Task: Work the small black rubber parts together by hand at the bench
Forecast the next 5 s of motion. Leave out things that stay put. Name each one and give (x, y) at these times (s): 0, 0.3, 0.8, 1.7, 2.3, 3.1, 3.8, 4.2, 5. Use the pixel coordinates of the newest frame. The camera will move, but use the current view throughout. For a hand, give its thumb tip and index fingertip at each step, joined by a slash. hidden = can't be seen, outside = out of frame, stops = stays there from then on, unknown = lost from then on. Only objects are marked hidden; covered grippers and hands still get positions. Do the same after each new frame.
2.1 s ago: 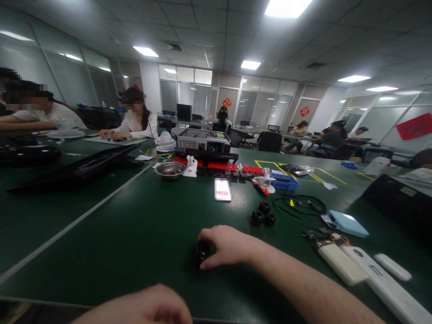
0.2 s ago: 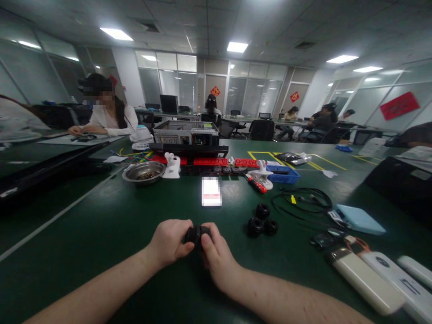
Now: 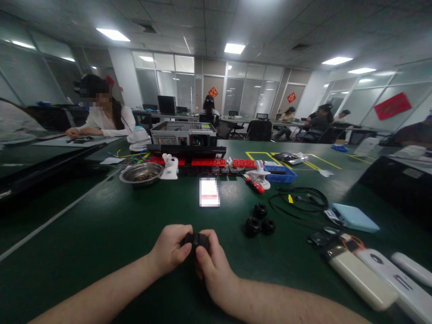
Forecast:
black plastic cable gland: (195, 240) (193, 230) (202, 235) (199, 235) (196, 228) (194, 223) (193, 221) (194, 227) (193, 227)
left hand: (193, 241)/(185, 249) (187, 217)/(189, 239) (196, 224)/(194, 242) (198, 231)/(203, 239) (201, 236)/(198, 219) (198, 228)/(196, 214) (197, 225)/(196, 214) (196, 221)/(199, 222) (194, 219)/(197, 221)
right hand: (196, 248)/(198, 239) (195, 246)/(197, 219) (198, 241)/(200, 230) (202, 242)/(193, 234) (205, 222)/(202, 228) (208, 221)/(204, 221) (209, 219)/(210, 232) (201, 241)/(202, 224) (200, 236)/(203, 227)

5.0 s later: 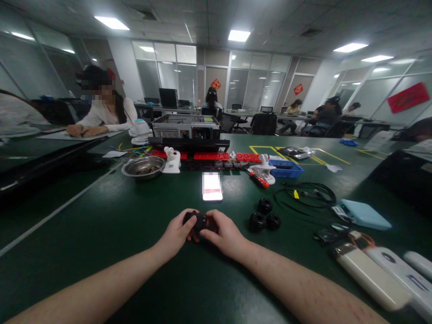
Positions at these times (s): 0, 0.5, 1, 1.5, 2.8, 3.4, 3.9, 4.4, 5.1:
left hand: (197, 214)/(200, 216) (196, 214)/(196, 211) (199, 217)/(199, 215) (199, 220)/(199, 221) (199, 230)/(199, 209) (198, 217)/(199, 209) (195, 217)/(199, 207) (194, 232)/(200, 209) (201, 224)/(200, 209)
right hand: (203, 231)/(205, 222) (204, 223)/(210, 230) (203, 227)/(209, 231) (203, 233)/(207, 228) (203, 227)/(207, 229) (207, 220)/(208, 219) (202, 233)/(202, 218) (206, 220)/(213, 233) (207, 220)/(209, 223)

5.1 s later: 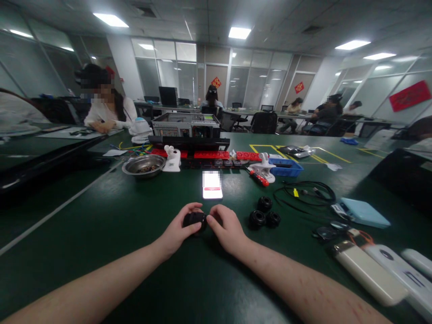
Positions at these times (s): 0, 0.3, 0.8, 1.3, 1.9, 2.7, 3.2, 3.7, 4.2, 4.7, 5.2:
left hand: (201, 221)/(200, 207) (197, 223)/(200, 204) (200, 214)/(201, 209) (193, 210)/(200, 206) (202, 221)/(200, 207) (200, 219)/(201, 206) (196, 210)/(198, 201) (199, 216)/(194, 197) (194, 207)/(194, 199) (203, 224)/(197, 200) (199, 214)/(199, 203)
right hand: (207, 218)/(209, 220) (204, 222)/(208, 226) (202, 231)/(205, 212) (204, 223)/(205, 221) (206, 218)/(210, 230) (206, 217)/(210, 222) (202, 229)/(202, 212) (209, 212)/(210, 229) (205, 228)/(199, 210) (205, 219)/(208, 227) (199, 238)/(200, 217)

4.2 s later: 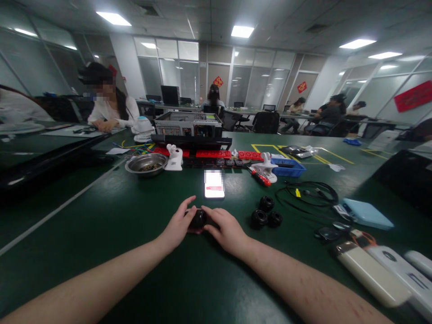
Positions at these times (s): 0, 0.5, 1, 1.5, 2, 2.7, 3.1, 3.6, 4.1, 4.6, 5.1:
left hand: (196, 205)/(196, 198) (205, 223)/(199, 198) (202, 213)/(201, 202) (199, 218)/(190, 192) (203, 215)/(203, 211) (199, 215)/(203, 213) (203, 220)/(202, 210) (198, 208)/(203, 214) (203, 217)/(204, 213) (203, 216)/(202, 211) (201, 223)/(201, 202)
right hand: (207, 227)/(201, 209) (207, 218)/(210, 226) (201, 237)/(202, 215) (204, 223)/(208, 230) (209, 225)/(203, 210) (207, 232)/(204, 209) (210, 216)/(209, 222) (204, 233)/(200, 214) (204, 224)/(212, 230) (203, 228)/(208, 215) (207, 224)/(207, 223)

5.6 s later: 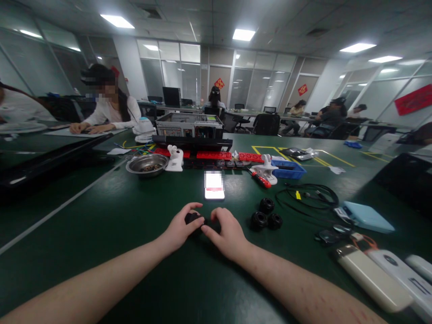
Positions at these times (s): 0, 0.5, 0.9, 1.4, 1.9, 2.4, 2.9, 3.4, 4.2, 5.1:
right hand: (204, 227)/(211, 223) (201, 233)/(207, 220) (205, 224)/(211, 219) (203, 231)/(206, 219) (200, 235)/(210, 207) (201, 234)/(207, 218) (205, 224)/(209, 215) (202, 235)/(203, 216) (201, 234)/(206, 218) (206, 224)/(210, 223)

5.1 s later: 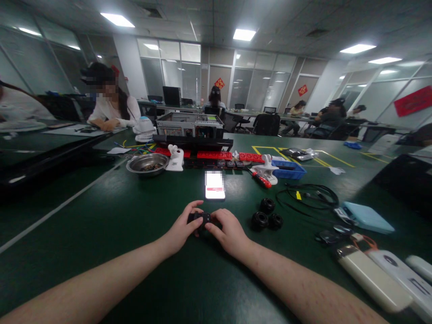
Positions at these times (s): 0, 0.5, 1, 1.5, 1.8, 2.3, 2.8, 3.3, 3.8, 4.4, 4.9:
left hand: (202, 216)/(202, 204) (201, 215)/(204, 207) (201, 211)/(203, 204) (201, 220)/(202, 203) (201, 215)/(201, 201) (204, 221)/(202, 204) (198, 215)/(201, 201) (202, 219)/(202, 205) (202, 213)/(202, 203) (200, 225)/(202, 203) (200, 212)/(202, 205)
right hand: (207, 224)/(211, 223) (207, 223)/(210, 221) (202, 234)/(208, 219) (206, 222)/(213, 232) (203, 229)/(208, 223) (205, 224)/(211, 223) (205, 230)/(205, 213) (207, 224)/(208, 213) (205, 231)/(207, 217) (208, 222)/(210, 224) (204, 231)/(207, 213)

